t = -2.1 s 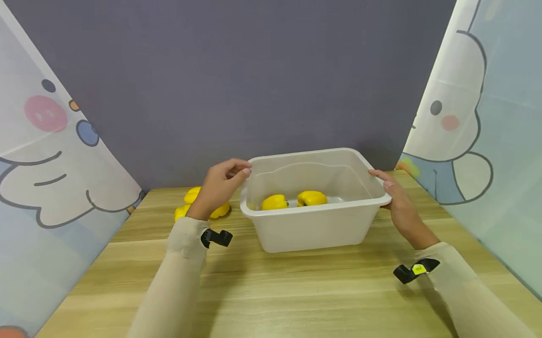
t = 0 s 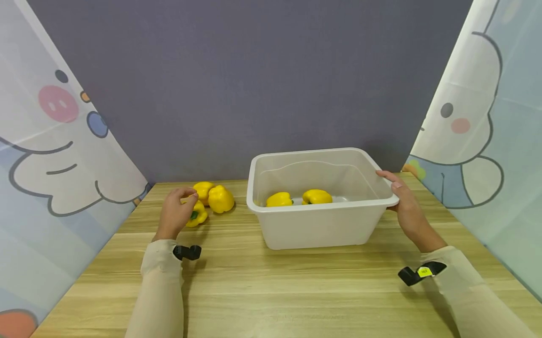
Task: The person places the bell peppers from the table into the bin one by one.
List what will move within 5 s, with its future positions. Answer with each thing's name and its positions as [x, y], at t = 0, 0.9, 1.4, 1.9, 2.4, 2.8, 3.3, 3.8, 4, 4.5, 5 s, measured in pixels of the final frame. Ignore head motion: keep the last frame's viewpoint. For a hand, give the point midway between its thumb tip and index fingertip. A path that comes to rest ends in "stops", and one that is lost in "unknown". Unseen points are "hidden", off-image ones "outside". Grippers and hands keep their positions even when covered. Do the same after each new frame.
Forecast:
yellow bell pepper: [197, 215] [197, 215] [195, 215] [195, 212] [196, 211] [196, 210] [196, 209] [195, 209] [194, 208] stops

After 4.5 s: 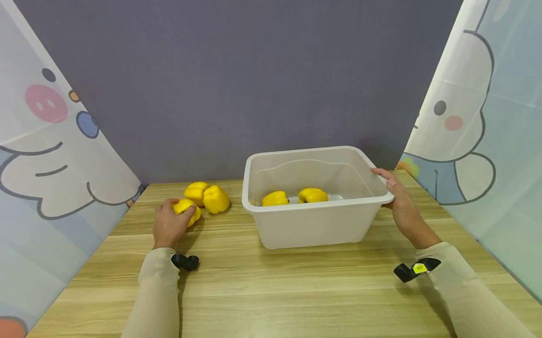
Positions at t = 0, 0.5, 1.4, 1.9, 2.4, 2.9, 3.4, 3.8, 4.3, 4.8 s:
yellow bell pepper: [188, 211] [186, 208] [181, 203] [183, 201] [187, 201] [188, 200] [194, 198] [199, 197] [203, 196] [212, 194]
left hand: [179, 204] [176, 201] [173, 197] [177, 196] [179, 196] [180, 194] [184, 191] [189, 189] [193, 187] [200, 184]

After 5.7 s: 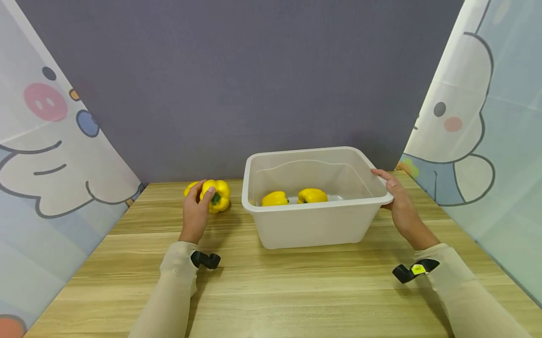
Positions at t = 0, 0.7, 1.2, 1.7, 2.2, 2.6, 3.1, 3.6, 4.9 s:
yellow bell pepper: [215, 194] [217, 193] [221, 185] [225, 177] [230, 176] [236, 175] [244, 173] [248, 170] [267, 170]
left hand: [204, 185] [207, 182] [209, 174] [212, 168] [217, 165] [227, 163] [240, 158] [249, 156] [274, 159]

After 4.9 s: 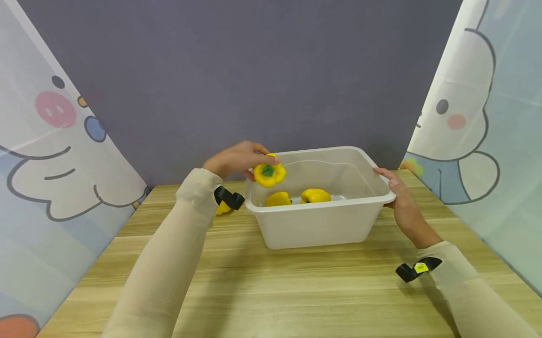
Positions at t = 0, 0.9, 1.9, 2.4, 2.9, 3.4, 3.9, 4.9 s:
yellow bell pepper: [268, 171] [286, 171] [298, 188] hidden hidden hidden hidden hidden
left hand: [275, 160] [292, 159] [298, 158] [287, 153] [265, 148] [242, 150] [230, 166] [213, 186]

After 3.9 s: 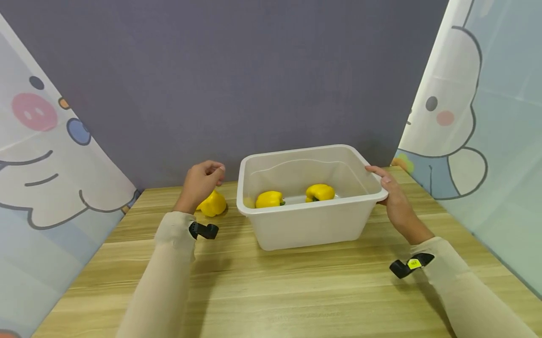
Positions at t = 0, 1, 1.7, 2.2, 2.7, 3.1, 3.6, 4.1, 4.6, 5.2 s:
left hand: [221, 167] [204, 188] [194, 196] [195, 195] [198, 197] [201, 197] [203, 200] [204, 200] [208, 200] [212, 200]

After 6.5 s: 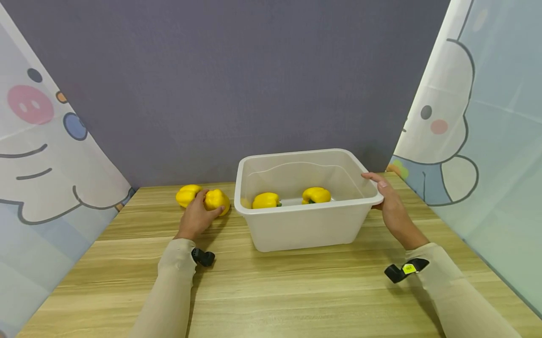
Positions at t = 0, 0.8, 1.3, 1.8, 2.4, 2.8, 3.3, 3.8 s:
left hand: [211, 200] [212, 201] [209, 198] [208, 196] [209, 192] stops

